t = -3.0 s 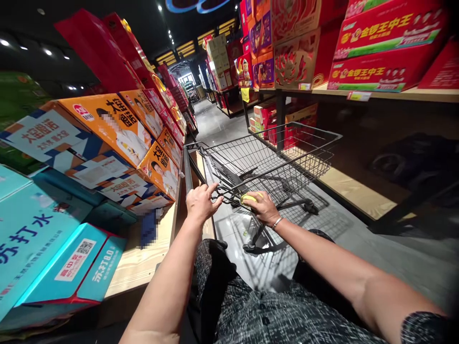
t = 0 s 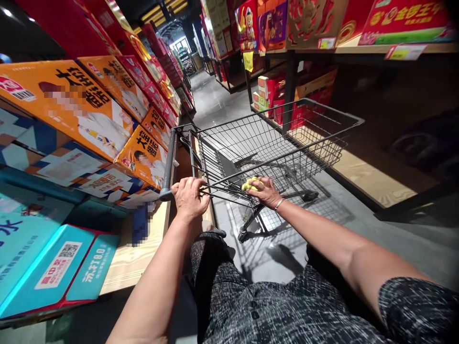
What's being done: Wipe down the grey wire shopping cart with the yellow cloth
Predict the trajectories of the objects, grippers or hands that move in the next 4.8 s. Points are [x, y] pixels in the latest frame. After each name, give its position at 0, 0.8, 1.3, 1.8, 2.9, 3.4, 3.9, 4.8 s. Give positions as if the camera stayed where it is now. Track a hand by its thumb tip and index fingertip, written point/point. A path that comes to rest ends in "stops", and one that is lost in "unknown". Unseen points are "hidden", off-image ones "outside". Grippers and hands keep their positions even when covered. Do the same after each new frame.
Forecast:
grey wire shopping cart: [258, 162] [261, 159] [254, 162] [250, 159] [244, 155] [242, 156] [242, 157] [251, 155]
yellow cloth: [250, 184] [223, 174] [233, 173] [242, 172] [258, 156] [275, 187] [279, 149] [297, 144]
left hand: [204, 194]/[205, 184] [218, 190]/[218, 179] [219, 190]/[214, 185] [218, 190]/[213, 181] [217, 189]/[217, 174] [217, 189]/[217, 174] [217, 189]/[218, 175] [224, 189]/[217, 164]
right hand: [252, 191]/[245, 192] [232, 181]/[221, 171] unknown

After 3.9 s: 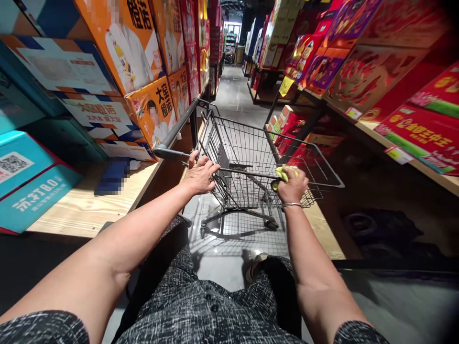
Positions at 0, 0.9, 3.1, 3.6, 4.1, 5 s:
grey wire shopping cart: [251, 164] [258, 167] [249, 161] [248, 156] [259, 160] [261, 153]
yellow cloth: [283, 175] [296, 178] hidden [294, 190] [290, 197] [285, 209]
left hand: [213, 181]/[219, 169] [217, 184]/[223, 158] [242, 175]/[253, 163] [243, 174]/[254, 163] [263, 189]/[277, 176] [258, 177]/[267, 165]
right hand: [282, 180]/[280, 169] [299, 187]/[296, 177] unknown

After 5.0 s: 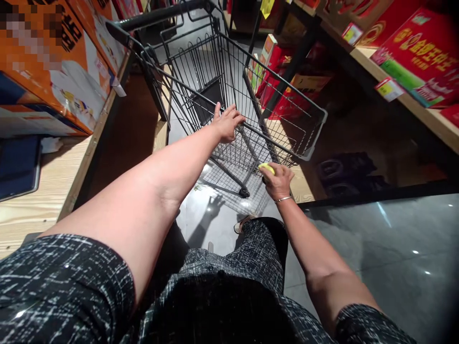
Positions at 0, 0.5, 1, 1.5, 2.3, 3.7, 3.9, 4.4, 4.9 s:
grey wire shopping cart: [237, 105] [228, 107] [229, 117] [223, 118] [222, 120] [223, 123] [227, 123] [228, 125] [228, 121]
yellow cloth: [266, 169] [256, 149] [248, 198] [257, 188] [228, 194] [196, 193] [199, 185] [217, 195] [201, 180]
left hand: [236, 137]/[245, 121] [238, 137]/[240, 127] [232, 133]/[229, 130] [242, 164]/[246, 158] [223, 162]/[223, 156] [192, 149]/[199, 151] [192, 149]/[198, 151] [193, 150]/[200, 152] [186, 151]/[193, 155]
right hand: [270, 177]/[263, 170] [256, 158]/[252, 145] [246, 207]/[239, 204] [253, 196]/[245, 192] [229, 202]/[217, 192] [189, 201]/[188, 201] [199, 194]/[190, 192] [214, 205]/[208, 205] [207, 185]/[195, 179]

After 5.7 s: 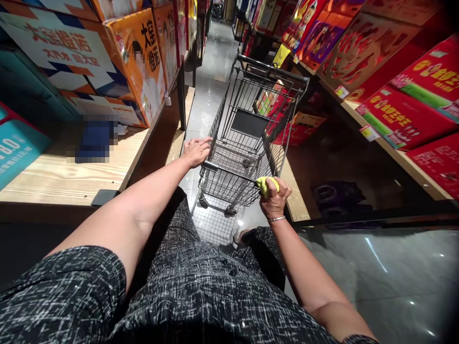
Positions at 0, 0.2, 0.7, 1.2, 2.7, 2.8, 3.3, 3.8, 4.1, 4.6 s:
grey wire shopping cart: [247, 136] [250, 134] [248, 129] [246, 124] [250, 124] [251, 124] [248, 124] [246, 126] stops
yellow cloth: [267, 185] [273, 175] [224, 179] [241, 160] [250, 176] [264, 163] [258, 178] [260, 165] [272, 159] [266, 164]
left hand: [209, 151]/[212, 154] [216, 152]/[218, 155] [223, 155]/[222, 158] [221, 147]/[220, 150] [237, 168]/[246, 152] [237, 168]/[246, 151] [238, 172]/[247, 155] [235, 170]/[243, 158] [238, 171]/[243, 160] [240, 160]/[235, 162]
right hand: [267, 192]/[264, 180] [274, 185]/[273, 169] [222, 188]/[216, 185] [240, 167]/[234, 160] [252, 181]/[246, 174] [264, 170]/[260, 161] [256, 189]/[257, 176] [267, 171]/[260, 159] [280, 164]/[271, 154] [270, 165]/[263, 167]

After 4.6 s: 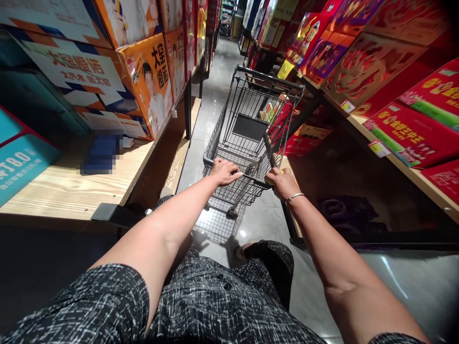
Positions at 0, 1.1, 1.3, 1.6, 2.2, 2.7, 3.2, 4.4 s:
grey wire shopping cart: [247, 139] [233, 136] [234, 137] [241, 144] [255, 150] [255, 155] [252, 153] [259, 153]
yellow cloth: [270, 179] [248, 154] [247, 157] [245, 157] [217, 171] [204, 180] [207, 201] [244, 171]
left hand: [243, 174]/[238, 175] [226, 181]/[217, 178] [224, 179]/[215, 178] [214, 166]/[210, 173] [205, 152]/[206, 170] [201, 151]/[205, 169] [205, 155]/[207, 169] [210, 167]/[215, 160]
right hand: [274, 180]/[266, 182] [252, 155]/[248, 155] [250, 157]/[246, 158] [249, 161]/[244, 157] [225, 180]/[216, 172] [204, 188]/[197, 183] [208, 207]/[201, 208] [243, 180]/[240, 169]

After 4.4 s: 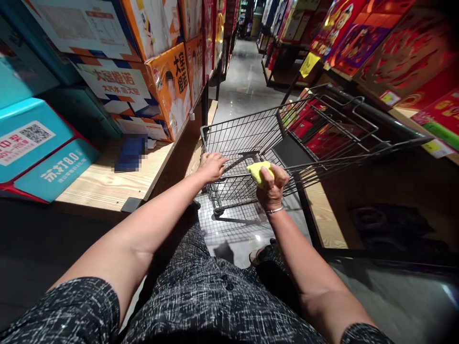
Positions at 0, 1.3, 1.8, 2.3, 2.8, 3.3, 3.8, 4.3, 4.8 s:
grey wire shopping cart: [276, 153] [269, 156] [266, 156] [263, 155] [265, 156] [269, 157] [269, 156] [268, 158] [271, 154]
yellow cloth: [260, 172] [290, 162] [228, 191] [259, 168] [239, 195] [275, 169] [247, 181] [318, 170] [258, 161]
left hand: [224, 168]/[230, 161] [226, 172]/[225, 169] [225, 147]/[235, 164] [225, 147]/[234, 163] [226, 149]/[233, 162] [228, 150]/[232, 162] [228, 152]/[232, 163] [227, 163]/[229, 162] [249, 151]/[251, 157]
right hand: [259, 181]/[256, 170] [296, 171]/[293, 156] [232, 198]/[225, 193] [259, 173]/[256, 165] [243, 201]/[236, 194] [275, 178]/[272, 166] [252, 188]/[244, 179] [327, 176]/[322, 163] [262, 169]/[256, 156]

